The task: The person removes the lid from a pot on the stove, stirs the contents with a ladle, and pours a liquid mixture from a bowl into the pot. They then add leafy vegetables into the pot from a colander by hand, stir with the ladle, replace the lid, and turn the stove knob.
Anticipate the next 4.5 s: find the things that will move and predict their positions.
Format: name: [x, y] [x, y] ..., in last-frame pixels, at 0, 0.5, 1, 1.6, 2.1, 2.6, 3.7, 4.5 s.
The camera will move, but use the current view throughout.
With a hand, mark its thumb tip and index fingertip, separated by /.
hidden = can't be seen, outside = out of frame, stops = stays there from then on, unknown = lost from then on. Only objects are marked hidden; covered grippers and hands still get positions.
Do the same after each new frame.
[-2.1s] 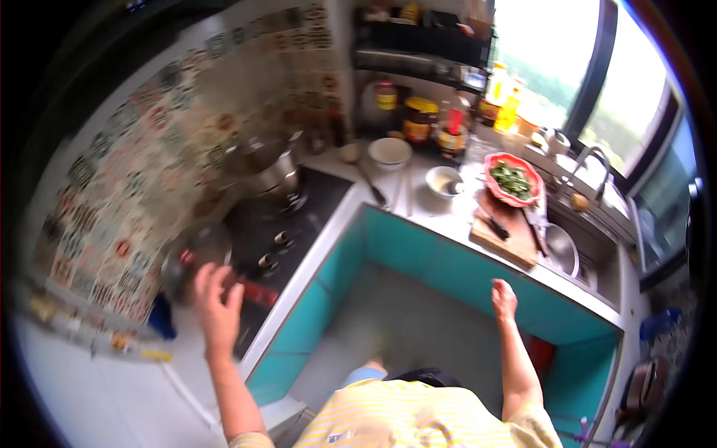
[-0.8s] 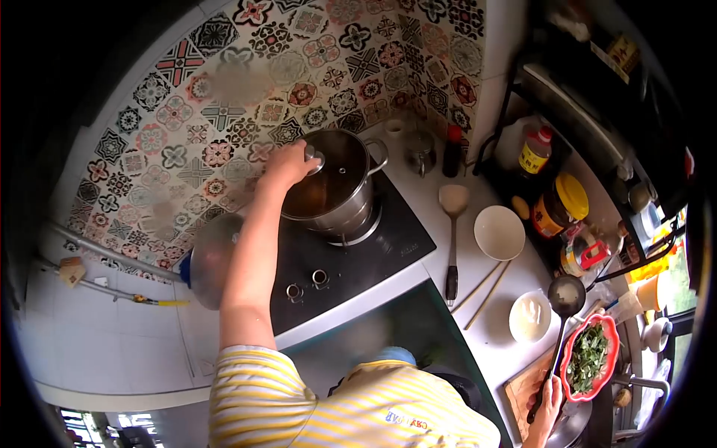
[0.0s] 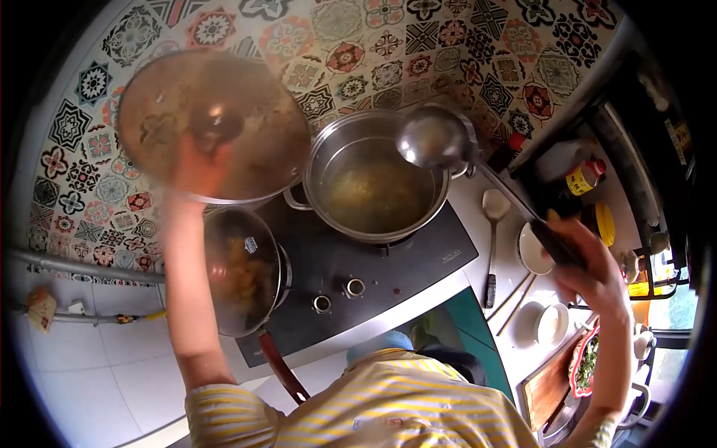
glass pot lid with metal knob: [213, 127] [142, 343] [197, 378] [198, 357] [196, 347] stops
steel ladle with black handle: [493, 181] [405, 153] [429, 186] [418, 169] [386, 198] [391, 198] [422, 200] [411, 186]
left hand: [218, 138]/[209, 114] [160, 342]/[147, 330] [205, 389]/[203, 377] [208, 358]/[207, 347] [204, 347]/[206, 335] [221, 372]/[222, 367] stops
right hand: [564, 272]/[550, 228] [443, 173]/[409, 156] [448, 179]/[441, 177] [433, 184]/[424, 171] [408, 192]/[403, 191] [437, 207]/[426, 203] [467, 237]/[457, 218] [451, 218]/[442, 196]

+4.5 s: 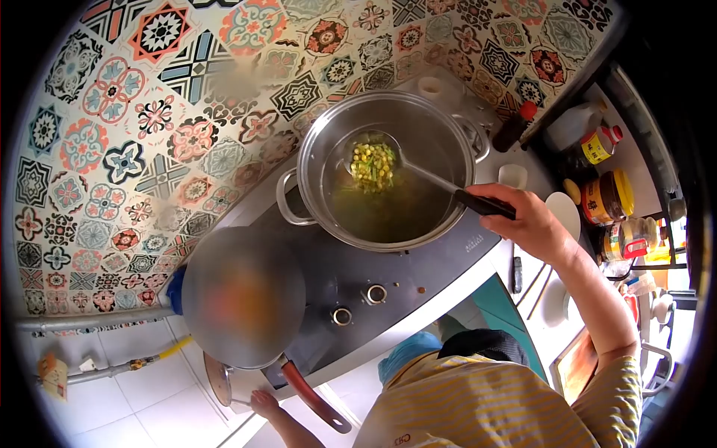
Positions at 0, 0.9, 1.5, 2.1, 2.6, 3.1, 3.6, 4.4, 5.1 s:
steel ladle with black handle: [431, 179] [438, 178] [451, 186] [423, 152] [455, 184] [435, 156] [419, 200] [427, 182] [440, 180]
left hand: [249, 400]/[251, 393] [272, 417]/[274, 412] [274, 417]/[277, 411] [282, 417]/[288, 413] [286, 412]/[292, 408] [286, 412]/[292, 409] [288, 408]/[294, 404] [288, 408]/[293, 400] [292, 405]/[299, 397]
right hand: [487, 215]/[473, 189] [500, 236]/[488, 207] [521, 236]/[503, 211] [468, 170]/[440, 153] [478, 171]/[473, 177] [469, 173]/[454, 156] [447, 187]/[440, 189] [488, 212]/[473, 192] [500, 238]/[490, 206]

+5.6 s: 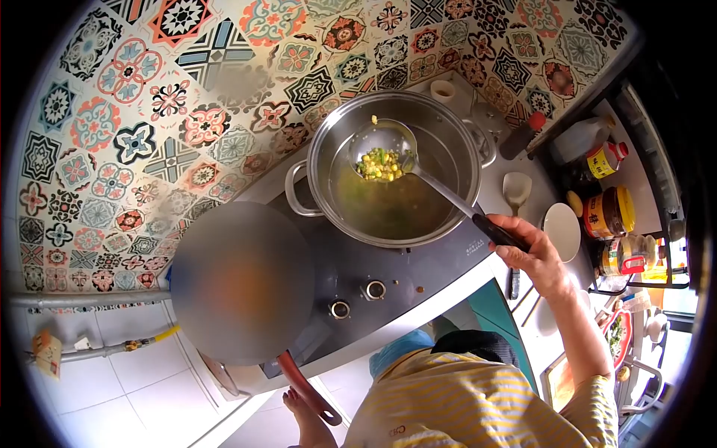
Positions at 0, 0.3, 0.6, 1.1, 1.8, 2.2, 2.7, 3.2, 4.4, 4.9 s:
steel ladle with black handle: [443, 190] [448, 185] [449, 186] [453, 191] [422, 156] [455, 198] [468, 199] [563, 230] [604, 348] [583, 366]
white bowl with blue pattern: [574, 310] [574, 310] [574, 310] [574, 310] [574, 310] [574, 310] [574, 310] [574, 310] [569, 318] [547, 329]
left hand: [283, 395]/[291, 387] [285, 395]/[291, 388] [286, 396]/[293, 390] [285, 395]/[292, 388] [286, 390]/[293, 385] [290, 395]/[296, 386] [299, 380]/[303, 380] [332, 353]/[333, 355] [569, 315]/[562, 315] [539, 332]/[533, 321]
right hand: [499, 250]/[492, 221] [496, 255]/[496, 222] [500, 258]/[498, 227] [509, 265]/[503, 231] [474, 187]/[453, 167] [475, 208]/[467, 188] [510, 278]/[504, 249] [543, 297]/[557, 264] [593, 387]/[602, 374] [599, 383]/[595, 370]

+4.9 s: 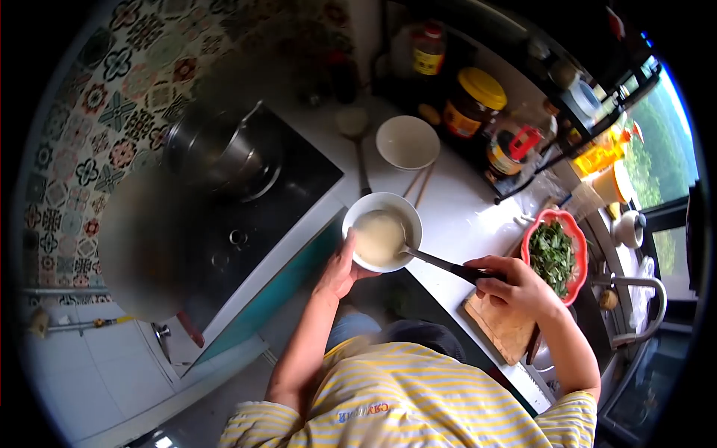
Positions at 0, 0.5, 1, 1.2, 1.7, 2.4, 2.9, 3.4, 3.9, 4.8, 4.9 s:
steel ladle with black handle: [432, 261] [270, 189] [178, 203] [159, 196] [164, 120] [211, 117] [215, 128] [202, 108] [217, 96] [184, 103] [182, 108]
white bowl with blue pattern: [382, 232] [228, 214] [172, 197] [167, 190] [152, 164] [143, 172] [142, 175] [143, 163] [171, 145] [184, 139] [186, 138]
left hand: [351, 230]/[368, 229] [182, 216]/[223, 203] [140, 201]/[170, 192] [134, 196]/[165, 185] [121, 174]/[150, 162] [113, 186]/[138, 178] [112, 189]/[132, 182] [116, 166]/[140, 164] [163, 132]/[158, 134] [162, 127]/[175, 135] [161, 128]/[177, 135]
right hand: [480, 286]/[469, 269] [343, 270]/[329, 215] [192, 223]/[194, 196] [158, 188]/[175, 179] [190, 123]/[171, 110] [225, 114]/[224, 107] [221, 119]/[230, 119] [222, 83]/[227, 87] [237, 67]/[242, 71] [203, 75]/[214, 79] [199, 84]/[211, 88]

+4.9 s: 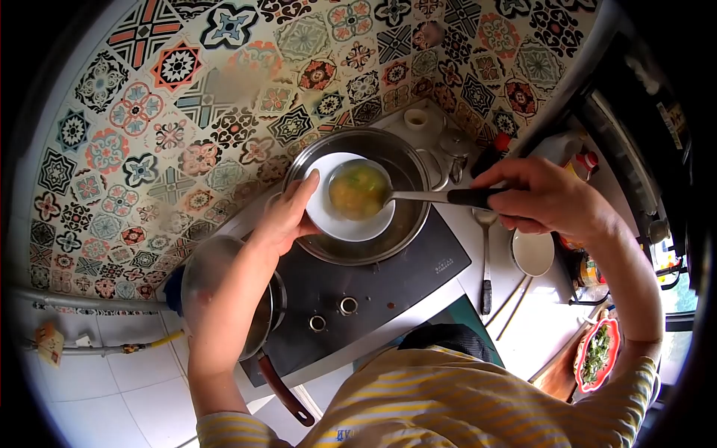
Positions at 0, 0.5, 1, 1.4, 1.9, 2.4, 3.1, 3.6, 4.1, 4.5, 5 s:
steel ladle with black handle: [422, 196] [403, 176] [411, 199] [430, 209] [383, 203] [387, 211] [405, 204] [401, 211] [375, 218] [390, 212] [396, 206]
white bowl with blue pattern: [350, 198] [344, 194] [346, 186] [351, 167] [293, 198] [277, 204] [268, 203] [267, 202] [267, 200] [281, 203] [315, 184]
left hand: [317, 173]/[324, 181] [310, 163]/[324, 172] [342, 157]/[320, 163] [355, 190]/[333, 142] [288, 189]/[260, 173] [248, 194]/[249, 189] [231, 197]/[246, 190] [234, 195]/[246, 185] [230, 198]/[241, 187] [276, 206]/[249, 188] [323, 217]/[283, 174]
right hand: [494, 201]/[482, 197] [503, 222]/[466, 192] [473, 240]/[451, 217] [498, 240]/[470, 219] [427, 217]/[401, 201] [401, 204]/[396, 209] [419, 201]/[418, 205] [415, 207]/[413, 213] [399, 214]/[397, 216] [422, 213]/[417, 210] [418, 207]/[416, 211]

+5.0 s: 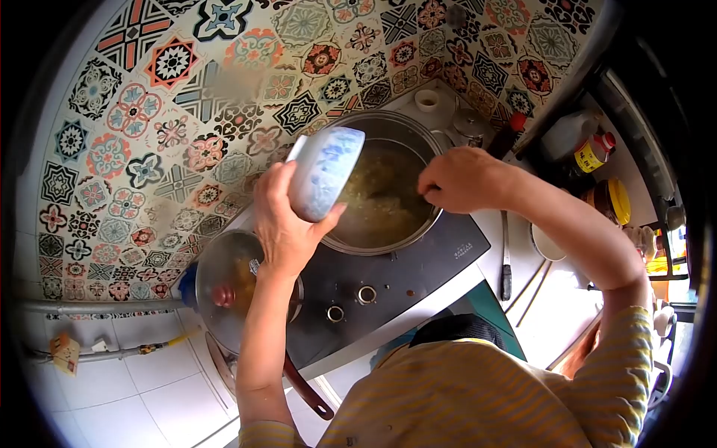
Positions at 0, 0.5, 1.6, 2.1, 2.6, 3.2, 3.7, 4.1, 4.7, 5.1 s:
steel ladle with black handle: [413, 192] [390, 199] [399, 166] [417, 205] [471, 204] [645, 309] [601, 278] [497, 226] [395, 175] [401, 196]
white bowl with blue pattern: [325, 172] [311, 184] [261, 197] [253, 223] [317, 230] [552, 334] [559, 334] stops
left hand: [337, 206]/[291, 164] [329, 214]/[272, 177] [287, 215]/[223, 189] [300, 225]/[229, 202] [242, 244]/[276, 205] [541, 327]/[540, 326] [543, 322]/[536, 319] [380, 293]/[355, 293] [367, 305]/[345, 287] [360, 339]/[355, 329]
right hand: [436, 192]/[435, 196] [413, 191]/[407, 188] [447, 196]/[443, 174] [466, 266]/[459, 242] [513, 228]/[498, 214] [655, 349]/[647, 332] [641, 332]/[631, 309] [564, 281]/[553, 249] [440, 187]/[427, 174] [424, 183]/[422, 181]

